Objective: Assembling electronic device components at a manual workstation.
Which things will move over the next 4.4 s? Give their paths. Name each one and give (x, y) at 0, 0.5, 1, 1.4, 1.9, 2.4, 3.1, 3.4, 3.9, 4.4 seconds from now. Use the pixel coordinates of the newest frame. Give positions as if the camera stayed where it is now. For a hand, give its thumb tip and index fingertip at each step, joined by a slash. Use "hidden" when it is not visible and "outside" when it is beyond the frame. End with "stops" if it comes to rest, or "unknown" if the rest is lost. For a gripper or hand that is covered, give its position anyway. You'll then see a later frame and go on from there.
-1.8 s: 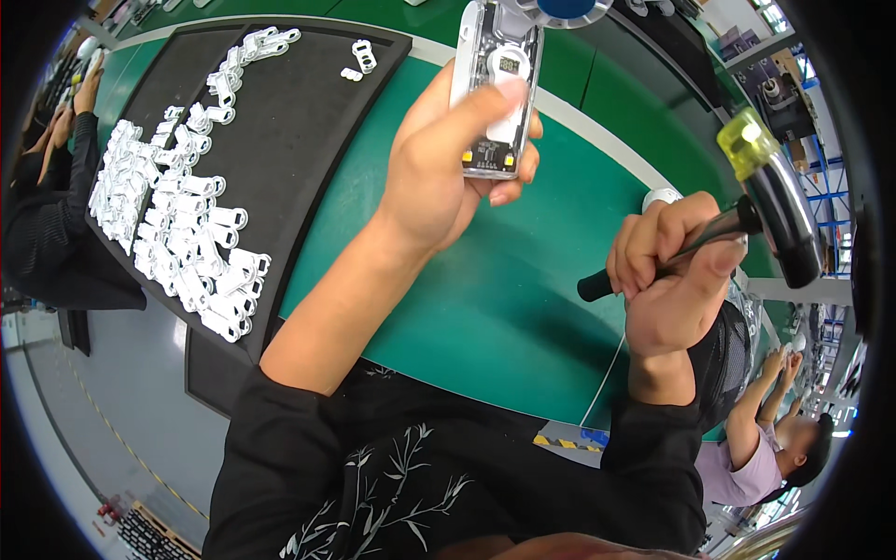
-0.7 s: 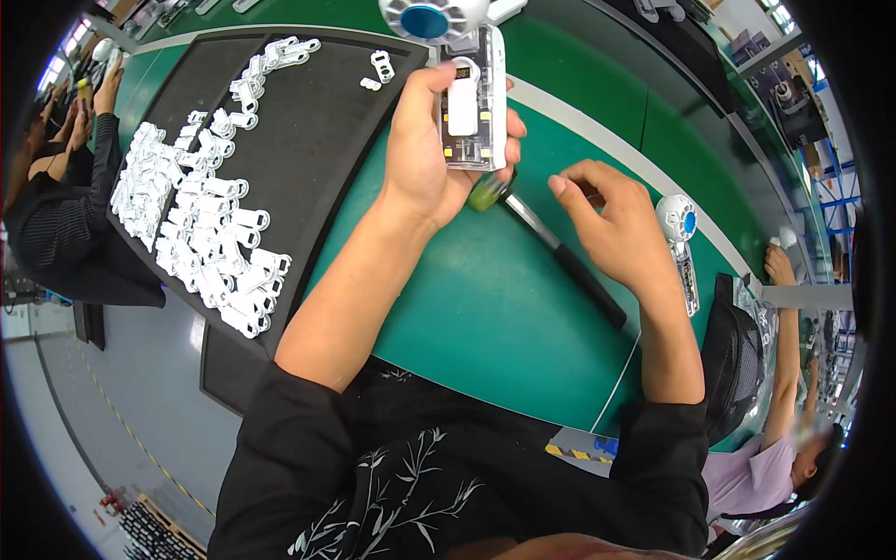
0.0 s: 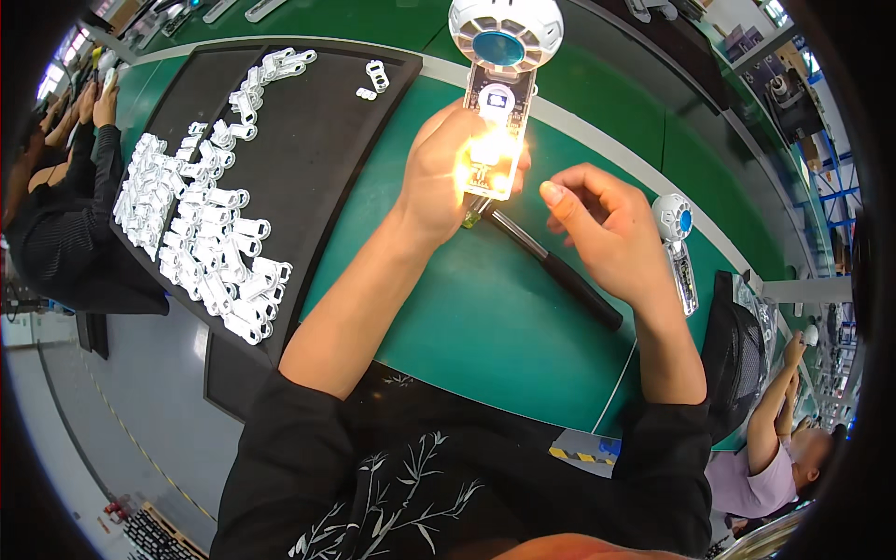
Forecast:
white handheld fan: (498, 95) (543, 107) (675, 106) stops
white handheld fan: (678, 249) (678, 249) (657, 102) (686, 184) (701, 261) (692, 229) (707, 211) (519, 57) (437, 57) hidden
left hand: (471, 114)/(514, 138) (518, 138)/(545, 143) (527, 154)/(654, 83) outside outside outside unknown
right hand: (548, 189)/(553, 199) (522, 195)/(507, 211) (643, 95)/(620, 100) (644, 146)/(634, 144) (696, 243)/(730, 226) (672, 253)/(712, 224) (680, 234)/(690, 221) (614, 63)/(582, 59) (260, 100)/(288, 94) (297, 63)/(313, 39)

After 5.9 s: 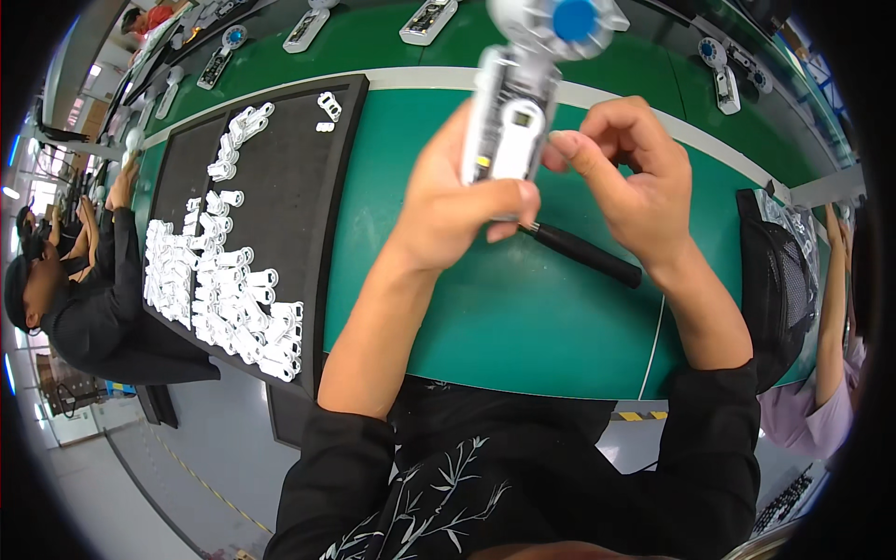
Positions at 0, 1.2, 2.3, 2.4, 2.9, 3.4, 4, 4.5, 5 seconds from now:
mallet with yellow and black head: (557, 241) (692, 199) (522, 153) (517, 160) (557, 227) stops
white handheld fan: (524, 84) (461, 58) (472, 105) (493, 99) (519, 95) (515, 103) (482, 88) (443, 81) (403, 88)
white handheld fan: (613, 17) (613, 17) (613, 17) (613, 17) (613, 17) (723, 64) (718, 76) (773, 143) (773, 143)
white handheld fan: (430, 17) (430, 17) (430, 17) (430, 17) (430, 17) (430, 17) (430, 17) (671, 45) (592, 24)
small white plastic cover plate: (518, 137) (470, 108) hidden hidden (473, 132) (497, 154) (468, 132) (455, 115) (431, 112)
left hand: (528, 187)/(528, 120) (492, 166)/(493, 98) (382, 96)/(412, 79) (390, 99)/(418, 82) (472, 131)/(494, 111) (492, 149)/(518, 120) (469, 131)/(497, 109) (444, 115)/(470, 105) (426, 111)/(454, 101)
right hand: (554, 158)/(563, 130) (597, 188)/(602, 219) (505, 156)/(520, 156) (494, 163)/(509, 163) (637, 52)/(645, 50) (722, 68)/(725, 85) (736, 89)/(722, 98) (646, 46)/(661, 42) (562, 29)/(571, 26)

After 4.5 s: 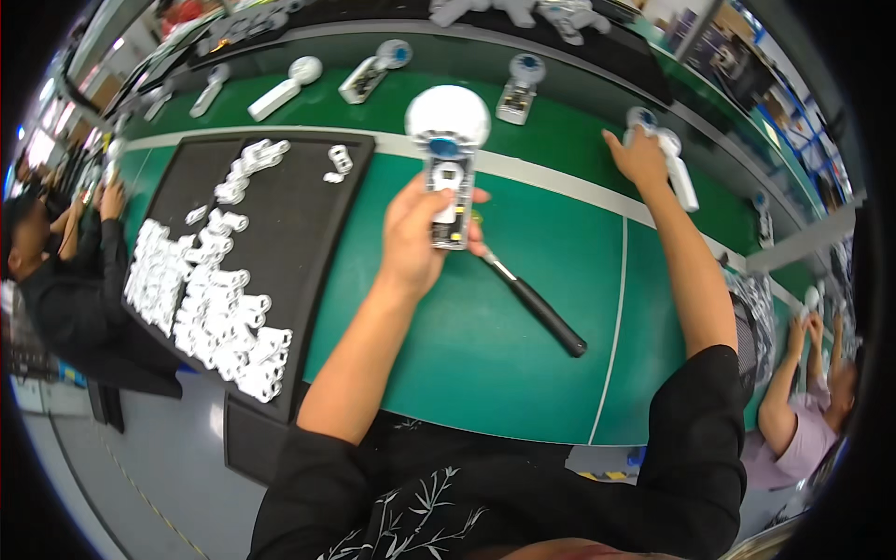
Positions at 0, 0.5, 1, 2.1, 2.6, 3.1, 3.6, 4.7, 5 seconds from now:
mallet with yellow and black head: (521, 288) (521, 288) (521, 288) (521, 288) (521, 288) (521, 288) (521, 288) (504, 259) (597, 205)
white handheld fan: (448, 165) (412, 163) (468, 158) (610, 164) stops
white handheld fan: (640, 130) (565, 108) (609, 158) (681, 294) (669, 300) stops
white handheld fan: (519, 88) (519, 88) (564, 156) (649, 271) stops
white handheld fan: (374, 71) (374, 71) (374, 71) (467, 109) (385, 144) (382, 135) (445, 147) (381, 140) (370, 145)
small white plastic cover plate: (447, 189) (426, 182) (471, 172) hidden hidden hidden hidden hidden hidden
small white plastic cover plate: hidden hidden hidden hidden hidden (263, 198) (519, 193) (414, 130) (439, 142)
left hand: (439, 188)/(459, 181) (423, 182)/(446, 175) (472, 167)/(482, 168) (474, 132)/(479, 118) (464, 157)/(437, 138) (455, 159)/(428, 140) (498, 204)/(462, 113) (442, 159)/(431, 122) (458, 169)/(448, 132)
right hand: (617, 131)/(632, 127) (545, 113)/(553, 109) (581, 187)/(603, 175) (648, 293)/(661, 275) (273, 237)/(281, 210) (266, 204)/(277, 189) (541, 174)/(542, 164) (491, 242)/(512, 236) (593, 199)/(575, 220)

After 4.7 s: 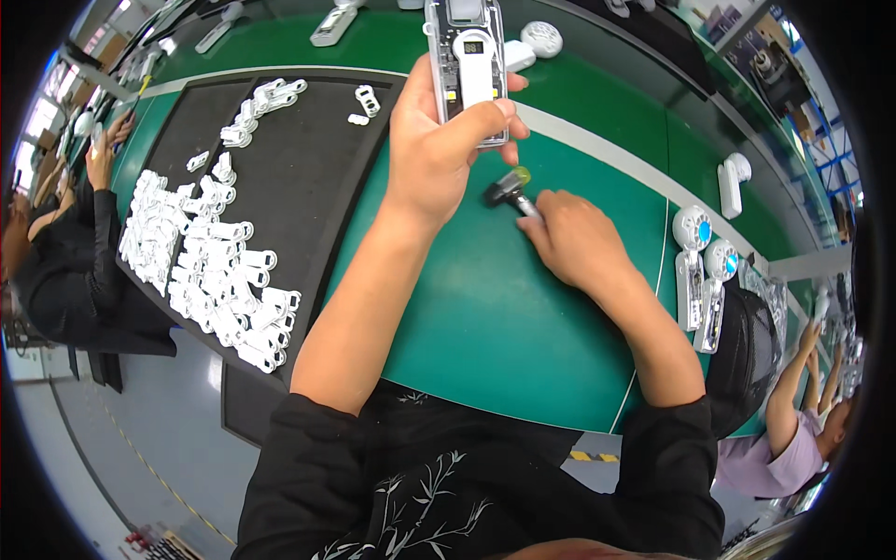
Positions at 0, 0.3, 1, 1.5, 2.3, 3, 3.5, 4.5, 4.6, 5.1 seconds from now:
mallet with yellow and black head: (546, 227) (673, 186) (687, 233) (571, 247) (568, 240) stops
white handheld fan: (690, 263) (690, 263) (690, 263) (690, 263) (690, 263) (690, 263) (690, 263) (696, 272) (695, 274) (449, 162)
white handheld fan: (468, 56) (486, 55) (559, 74) (468, 75) (502, 82) (495, 84) (526, 94) (661, 116) stops
white handheld fan: (529, 48) (529, 48) (529, 48) (529, 48) (529, 48) (631, 80) (682, 108) (709, 155) stops
small white plastic cover plate: (475, 67) (500, 86) (552, 113) (470, 107) (498, 107) (486, 111) (507, 114) hidden hidden hidden
left hand: (509, 103)/(494, 62) (522, 119)/(509, 77) (571, 158)/(561, 109) (454, 70)/(505, 87) (482, 109)/(522, 132) (478, 114)/(506, 128) (512, 109)/(523, 122) (696, 249)/(671, 204) (697, 261)/(682, 215) (489, 48)/(441, 31)
right hand: (533, 207)/(555, 203) (678, 180)/(649, 198) (634, 174)/(624, 205) (560, 165)/(569, 184) (576, 134)/(598, 121) (664, 101)/(640, 87) (613, 96)/(621, 76) (552, 92)/(553, 86) (562, 98)/(563, 92) (579, 72)/(565, 70)

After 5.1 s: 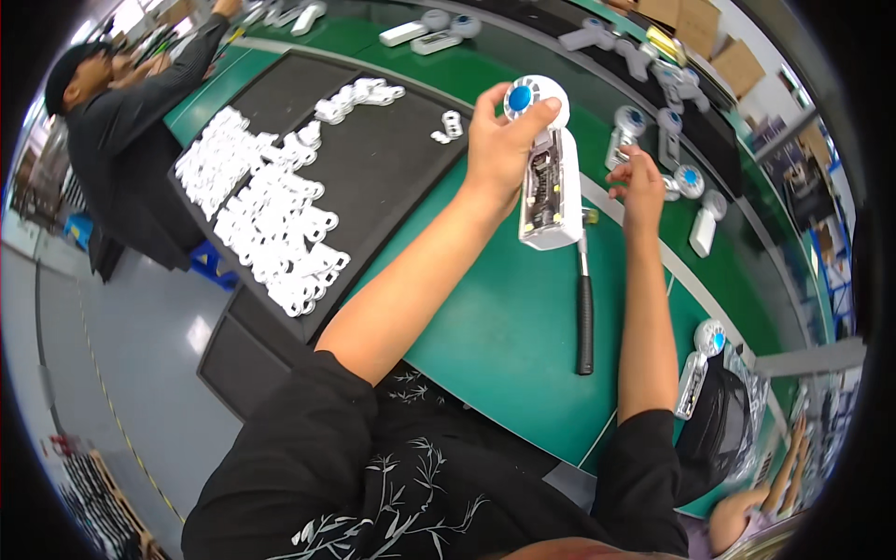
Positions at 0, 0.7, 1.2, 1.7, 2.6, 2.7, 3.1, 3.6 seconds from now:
white handheld fan: (546, 161) (484, 115) (511, 137) (507, 133) (569, 144) (579, 156) (589, 172) (583, 152)
small white plastic cover plate: hidden hidden (333, 221) (329, 212) (585, 208) (583, 211) (579, 212) (552, 183)
left hand: (566, 113)/(532, 89) (557, 162)/(550, 161) (552, 179)/(543, 162) (543, 173)/(537, 159) (557, 222)/(559, 151) (561, 228)/(563, 159) (570, 236)/(572, 169) (567, 211)/(561, 175)
right hand: (627, 151)/(617, 147) (405, 160)/(408, 136) (345, 216)/(351, 210) (344, 220)/(347, 205) (598, 215)/(597, 207) (595, 218)/(595, 211) (585, 213)/(593, 201) (566, 202)/(578, 192)

